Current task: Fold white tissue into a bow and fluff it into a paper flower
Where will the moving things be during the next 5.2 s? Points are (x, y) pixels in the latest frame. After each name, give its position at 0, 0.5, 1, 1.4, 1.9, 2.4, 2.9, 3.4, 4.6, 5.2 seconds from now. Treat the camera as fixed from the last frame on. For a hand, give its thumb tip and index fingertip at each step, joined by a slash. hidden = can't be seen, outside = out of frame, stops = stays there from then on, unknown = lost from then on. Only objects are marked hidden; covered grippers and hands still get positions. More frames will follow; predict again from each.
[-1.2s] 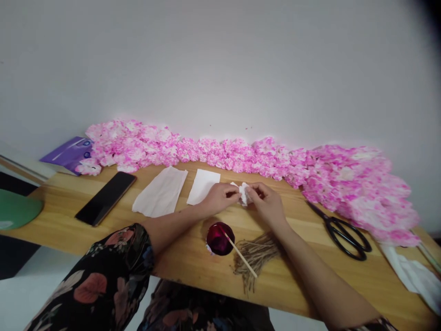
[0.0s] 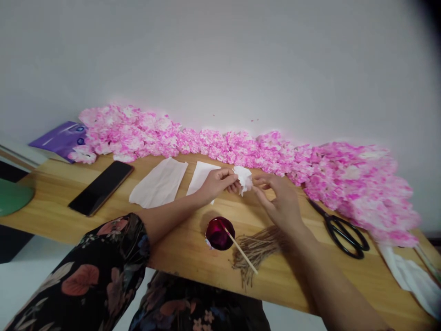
left hand: (241, 175)/(237, 184) (242, 178)/(239, 188) (243, 179)/(239, 188) (242, 186)/(241, 189) (237, 195)/(241, 194) (245, 187)/(240, 185) (242, 188)/(242, 192) (242, 189)/(244, 190) (245, 186)/(241, 188) (243, 189)/(242, 193)
right hand: (255, 188)/(255, 184) (256, 189)/(246, 187) (247, 191)/(246, 189) (252, 186)/(250, 190) (252, 186)/(249, 189) (253, 189)/(253, 190) (250, 189)/(246, 189) (250, 189)/(246, 190) (253, 187)/(250, 187) (255, 186)/(251, 187)

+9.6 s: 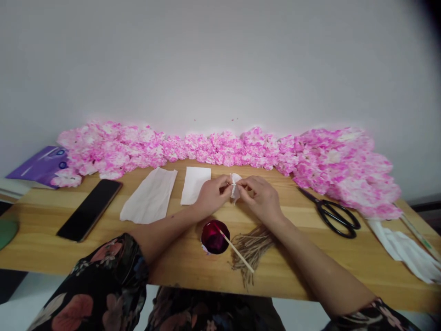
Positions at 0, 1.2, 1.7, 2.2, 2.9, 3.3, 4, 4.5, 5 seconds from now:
white tissue paper flower: (235, 186) (234, 184) (235, 186) (236, 183) (241, 180) (243, 178) (242, 183) (238, 186) (232, 179)
left hand: (232, 187)/(232, 189) (234, 190)/(232, 194) (231, 188)/(232, 193) (231, 183)/(230, 187) (257, 244)/(269, 248) outside (237, 194)/(234, 194) (237, 197)/(231, 198) (231, 188)/(230, 193)
right hand: (240, 186)/(237, 188) (238, 186)/(236, 186) (239, 185)/(238, 184) (249, 176)/(244, 172) (248, 181)/(244, 173) (252, 179)/(247, 171) (245, 182)/(242, 173) (241, 184)/(239, 176) (238, 190)/(236, 190)

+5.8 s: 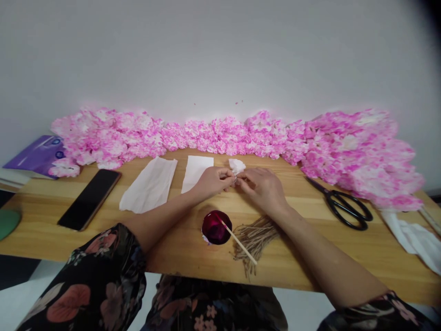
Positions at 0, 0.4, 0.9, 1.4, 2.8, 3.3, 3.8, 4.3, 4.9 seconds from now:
left hand: (234, 179)/(234, 184) (235, 180)/(233, 185) (233, 172)/(231, 183) (234, 171)/(234, 174) (236, 175)/(236, 180) stops
right hand: (240, 180)/(237, 181) (249, 186)/(243, 192) (269, 203)/(271, 215) (247, 172)/(243, 172) (242, 177)/(240, 178) (241, 177)/(238, 177) (243, 176)/(240, 176) (245, 174)/(241, 170) (243, 177)/(238, 177)

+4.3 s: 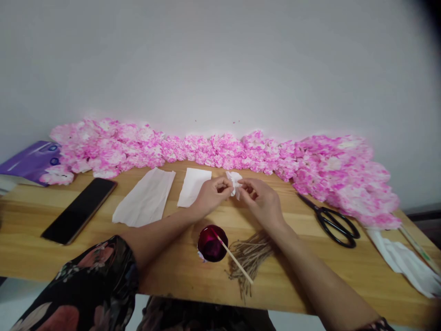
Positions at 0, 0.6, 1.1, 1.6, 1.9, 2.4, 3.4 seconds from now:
right hand: (240, 188)/(237, 183) (239, 190)/(234, 190) (239, 190)/(236, 191) (246, 185)/(241, 183) (248, 184)/(246, 180) (243, 188)/(241, 187) (245, 188)/(238, 178)

